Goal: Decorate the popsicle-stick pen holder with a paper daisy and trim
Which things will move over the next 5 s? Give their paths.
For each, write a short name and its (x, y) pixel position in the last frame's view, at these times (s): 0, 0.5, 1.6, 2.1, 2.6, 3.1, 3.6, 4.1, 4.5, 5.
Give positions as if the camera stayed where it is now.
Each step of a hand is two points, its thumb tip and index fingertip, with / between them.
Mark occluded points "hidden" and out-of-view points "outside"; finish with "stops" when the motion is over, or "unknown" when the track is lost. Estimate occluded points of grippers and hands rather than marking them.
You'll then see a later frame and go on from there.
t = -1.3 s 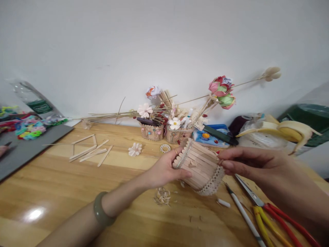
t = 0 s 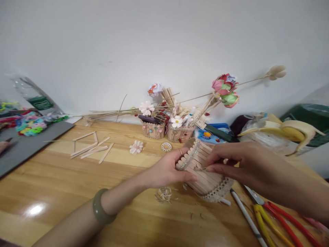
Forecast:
popsicle-stick pen holder with lace trim: (205, 171) (206, 172) (208, 172) (201, 158) (197, 153) (196, 152) (199, 157) (200, 166) (201, 167) (203, 169)
left hand: (201, 182)/(200, 158) (202, 182)/(201, 158) (205, 185)/(204, 158) (197, 168)/(195, 141) (194, 162)/(191, 138) (191, 161)/(189, 137) (195, 165)/(194, 141) (198, 173)/(198, 146) (200, 176)/(200, 150) (203, 179)/(201, 154)
right hand: (210, 166)/(212, 175) (211, 159)/(207, 162) (209, 162)/(208, 168) unknown

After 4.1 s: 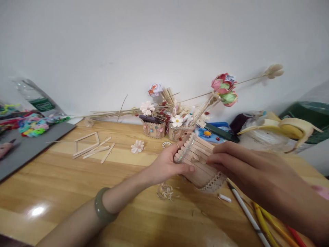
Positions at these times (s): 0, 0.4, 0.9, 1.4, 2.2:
left hand: (198, 170)/(198, 144) (200, 172)/(201, 148) (203, 175)/(201, 152) (205, 179)/(201, 154) (206, 176)/(203, 153)
right hand: (226, 167)/(211, 163) (224, 164)/(210, 160) (217, 157)/(211, 157) (215, 159)/(210, 162) (215, 166)/(212, 167)

